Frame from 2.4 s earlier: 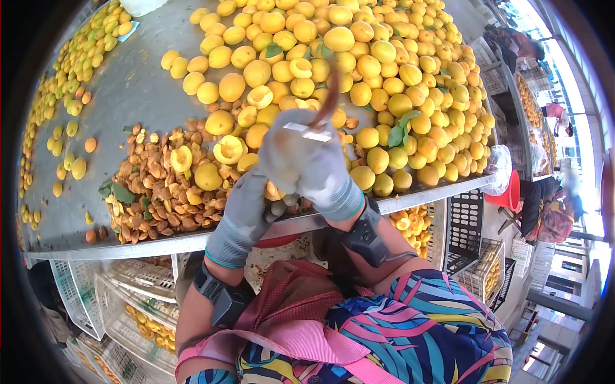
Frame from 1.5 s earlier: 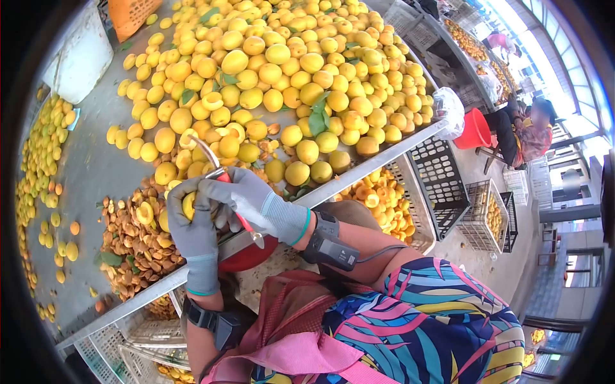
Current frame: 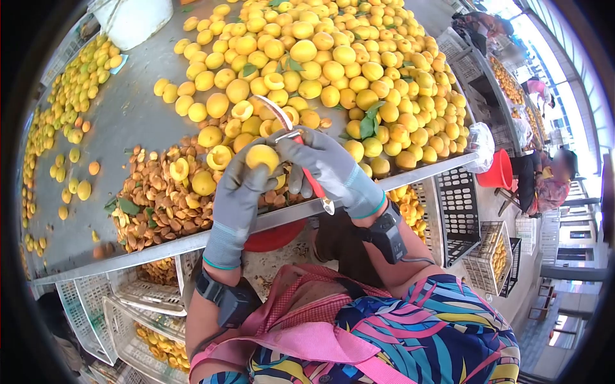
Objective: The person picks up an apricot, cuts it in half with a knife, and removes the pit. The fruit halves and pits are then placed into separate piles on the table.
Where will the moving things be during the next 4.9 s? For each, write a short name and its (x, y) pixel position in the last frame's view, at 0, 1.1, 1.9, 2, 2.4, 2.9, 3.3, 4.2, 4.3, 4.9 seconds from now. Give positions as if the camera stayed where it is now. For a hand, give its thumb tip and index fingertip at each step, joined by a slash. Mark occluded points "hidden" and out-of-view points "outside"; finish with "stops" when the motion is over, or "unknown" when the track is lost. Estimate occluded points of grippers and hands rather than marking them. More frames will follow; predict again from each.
red-handled curved pitting knife: (297, 144) (266, 172) (268, 171) (266, 169) (271, 178) (273, 171) (266, 174) (263, 174) (264, 174) (266, 186)
golden yellow apricot: (261, 159) (246, 163) (243, 165) (242, 163) (239, 168) (248, 162) (244, 166) (241, 163) (242, 164) (242, 174)
left hand: (258, 163)/(260, 143) (237, 167)/(259, 150) (252, 173)/(256, 157) (248, 171)/(255, 156) (247, 172)/(247, 147) (245, 165)/(253, 147) (232, 162)/(249, 148) (238, 168)/(244, 152) (241, 167)/(246, 155) (258, 174)/(250, 162)
right hand: (284, 141)/(274, 143) (266, 188)/(270, 141) (267, 188)/(262, 140) (263, 187)/(259, 137) (267, 193)/(263, 153) (268, 187)/(270, 149) (265, 189)/(267, 143) (258, 189)/(260, 142) (260, 190)/(261, 142) (258, 204)/(244, 146)

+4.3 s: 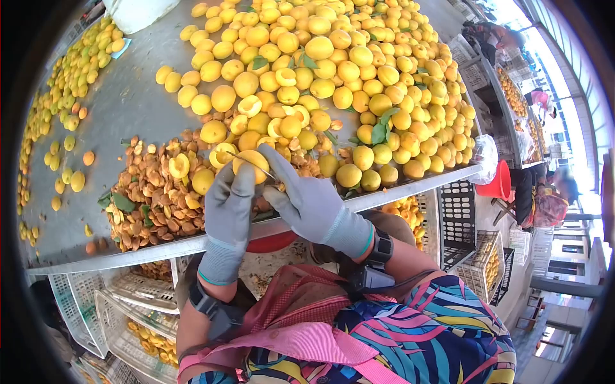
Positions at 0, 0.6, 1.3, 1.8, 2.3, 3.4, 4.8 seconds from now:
red-handled curved pitting knife: (274, 180) (276, 194) (293, 217) (285, 209) (288, 201) (293, 195) (350, 147)
golden yellow apricot: (250, 167) (250, 178) (266, 213) (259, 191) (267, 184) (272, 182) (271, 187)
left hand: (250, 171)/(255, 156) (268, 180)/(259, 166) (283, 219)/(286, 198) (269, 197)/(265, 180) (281, 188)/(269, 174) (285, 195)/(276, 179) (294, 195)/(284, 172)
right hand: (269, 196)/(272, 145) (267, 213)/(255, 148) (279, 244)/(250, 201) (268, 224)/(251, 169) (269, 215)/(260, 161) (275, 209)/(262, 165) (332, 120)/(348, 82)

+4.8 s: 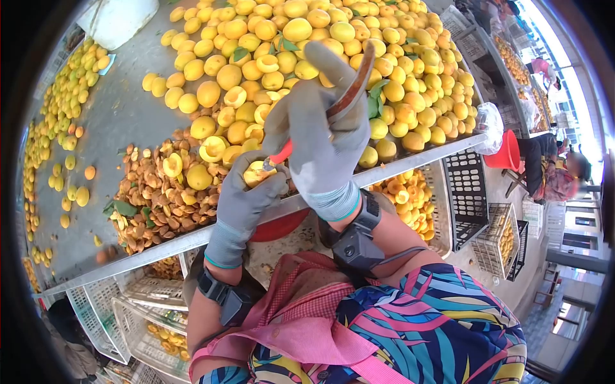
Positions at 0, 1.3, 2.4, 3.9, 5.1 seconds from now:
red-handled curved pitting knife: (319, 120) (262, 117) (296, 92) (315, 129) (270, 168)
pale greenish-yellow apricot: hidden hidden hidden (276, 150) (241, 160)
left hand: (281, 179)/(271, 158) (288, 179)/(282, 163) (282, 172)/(282, 162) (266, 155)/(269, 130) (238, 167)/(241, 138)
right hand: (294, 95)/(309, 54) (221, 134)/(234, 136) (305, 62)/(288, 99) (297, 147)/(283, 130) (261, 182)/(265, 130)

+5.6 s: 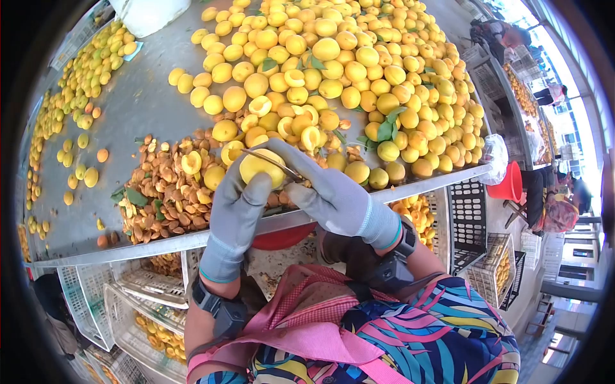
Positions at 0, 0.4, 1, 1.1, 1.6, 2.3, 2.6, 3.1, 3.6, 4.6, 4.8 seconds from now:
red-handled curved pitting knife: (297, 178) (293, 177) (297, 186) (291, 182) (279, 175) (286, 170) (283, 168) (275, 175) (278, 172) (291, 212) (293, 221)
pale greenish-yellow apricot: (261, 169) (260, 167) (262, 177) (259, 174) (251, 162) (260, 155) (260, 154) (253, 159) (255, 156) (265, 198) (267, 211)
left hand: (263, 176)/(265, 149) (259, 174)/(263, 151) (269, 183)/(258, 152) (273, 183)/(259, 150) (265, 169)/(249, 139) (260, 157)/(262, 141) (262, 153)/(258, 138) (253, 168)/(246, 147) (259, 152)/(251, 140) (274, 204)/(265, 190) (281, 216)/(267, 200)
right hand: (290, 189)/(284, 136) (287, 190)/(280, 135) (285, 199)/(278, 140) (282, 200)/(274, 141) (273, 189)/(272, 139) (276, 184)/(281, 131) (273, 181)/(279, 132) (269, 184)/(277, 136) (277, 187)/(276, 136) (288, 235)/(264, 182) (290, 247)/(261, 201)

